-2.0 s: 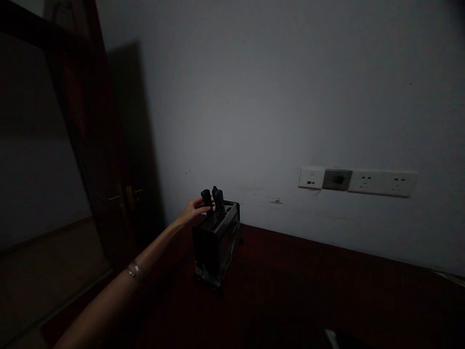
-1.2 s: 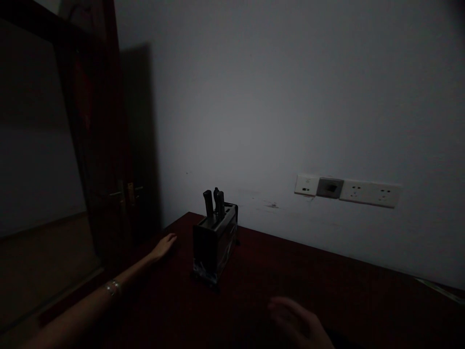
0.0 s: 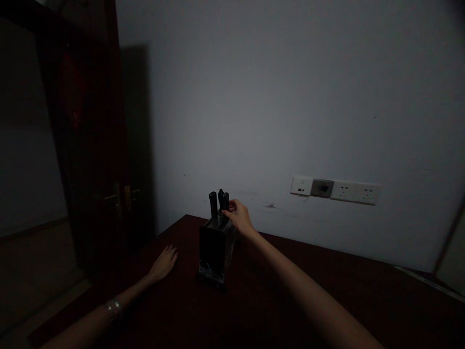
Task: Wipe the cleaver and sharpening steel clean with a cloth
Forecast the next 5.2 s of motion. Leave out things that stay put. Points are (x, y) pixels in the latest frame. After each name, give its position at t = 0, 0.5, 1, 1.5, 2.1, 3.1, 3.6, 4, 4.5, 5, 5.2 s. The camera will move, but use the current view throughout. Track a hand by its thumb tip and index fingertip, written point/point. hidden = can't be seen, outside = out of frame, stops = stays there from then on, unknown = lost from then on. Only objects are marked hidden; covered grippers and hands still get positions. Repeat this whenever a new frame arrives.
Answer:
steel cleaver with black handle: (226, 207) (226, 208) (226, 208) (225, 206) (225, 202) (225, 189) (229, 170) (255, 187) (296, 215) (329, 243) (332, 254)
right hand: (223, 211)/(226, 204) (223, 211)/(225, 204) (224, 209)/(225, 202) (222, 200)/(225, 194) (224, 188)/(226, 182) (224, 169)/(228, 164) (228, 148)/(233, 143) unknown

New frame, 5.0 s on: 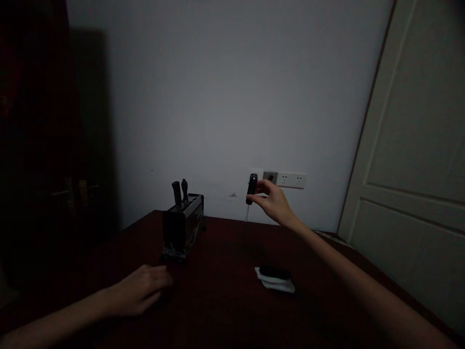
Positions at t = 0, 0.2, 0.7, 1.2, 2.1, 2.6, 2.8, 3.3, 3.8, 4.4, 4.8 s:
steel cleaver with black handle: (248, 207) (249, 212) (245, 226) (244, 224) (244, 229) (245, 228) (241, 228) (241, 236) (240, 240) stops
folded black and white cloth: (275, 279) (275, 279) (275, 279) (275, 279) (275, 279) (275, 279) (275, 279) (275, 279) (273, 278) (281, 262) (277, 227)
right hand: (248, 195)/(251, 187) (249, 205)/(251, 197) (250, 240)/(238, 230) (241, 251)/(232, 249) (236, 256)/(231, 257) (248, 254)/(237, 246) (271, 245)/(261, 236) (283, 262)/(282, 261) (277, 273)/(281, 275) (286, 253)/(285, 254) (278, 223)/(280, 218)

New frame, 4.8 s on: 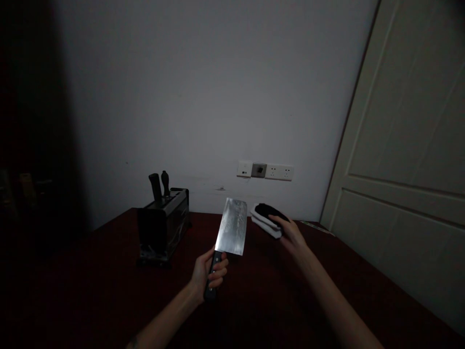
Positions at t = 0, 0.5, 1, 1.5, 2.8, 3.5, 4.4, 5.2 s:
folded black and white cloth: (268, 220) (235, 207) (237, 209) (237, 216) (237, 211) (233, 220) (246, 213) (251, 215)
right hand: (270, 216)/(271, 210) (240, 211)/(230, 198) (234, 218)/(227, 204) (235, 228)/(226, 213) (234, 213)/(229, 199) (233, 225)/(226, 209) (244, 216)/(238, 201) (250, 219)/(243, 202)

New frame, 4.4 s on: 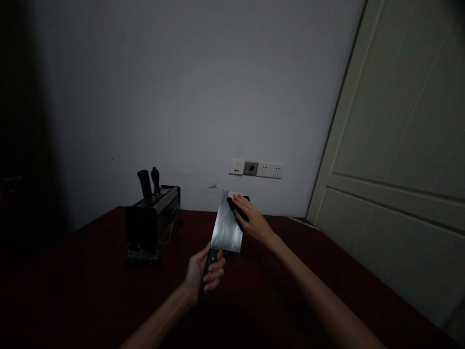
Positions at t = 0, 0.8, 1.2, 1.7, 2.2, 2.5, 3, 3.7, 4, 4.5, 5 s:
folded black and white cloth: (239, 208) (244, 209) (239, 212) (232, 213) (230, 219) (227, 219) (233, 216) (232, 226) (240, 216) (244, 220) (236, 217)
right hand: (236, 212)/(230, 198) (242, 215)/(235, 199) (235, 221)/(230, 203) (229, 223)/(221, 208) (227, 230)/(219, 217) (223, 228)/(216, 216) (228, 224)/(221, 212) (232, 238)/(223, 226) (238, 224)/(231, 213) (245, 228)/(236, 218) (233, 225)/(224, 215)

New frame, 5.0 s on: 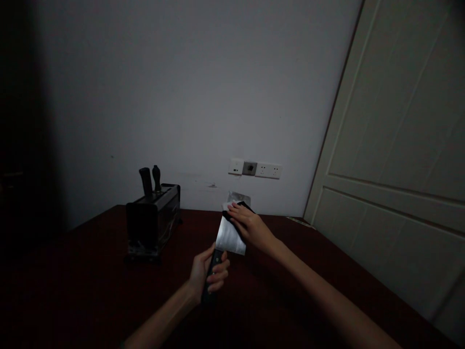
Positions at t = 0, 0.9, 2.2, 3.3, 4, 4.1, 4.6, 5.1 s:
steel cleaver with black handle: (230, 236) (226, 236) (226, 230) (227, 235) (227, 227) (228, 227) (226, 232) (225, 228)
folded black and white cloth: (235, 213) (230, 219) (231, 237) (231, 224) (226, 231) (229, 224) (231, 221) (232, 233)
right hand: (233, 221)/(224, 212) (228, 232)/(219, 222) (234, 251)/(222, 240) (232, 238)/(222, 228) (231, 244)/(219, 233) (233, 240)/(220, 230) (234, 234)/(221, 227) (241, 248)/(224, 240)

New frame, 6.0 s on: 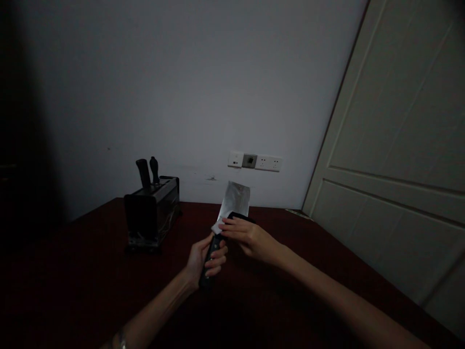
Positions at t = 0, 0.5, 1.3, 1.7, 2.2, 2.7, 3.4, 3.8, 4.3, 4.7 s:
steel cleaver with black handle: (228, 219) (225, 214) (228, 216) (232, 216) (231, 222) (229, 218) (228, 219) (232, 225) (232, 225) (235, 228)
folded black and white cloth: (228, 224) (229, 217) (227, 221) (228, 220) (234, 209) (236, 226) (245, 215) (237, 212) (234, 216) (241, 205)
right hand: (237, 239)/(220, 233) (236, 232)/(220, 224) (237, 232)/(220, 227) (238, 235)/(219, 230) (238, 225)/(223, 221) (247, 240)/(229, 234) (255, 229)/(236, 225) (241, 230)/(227, 225) (238, 231)/(224, 224) (242, 215)/(230, 209)

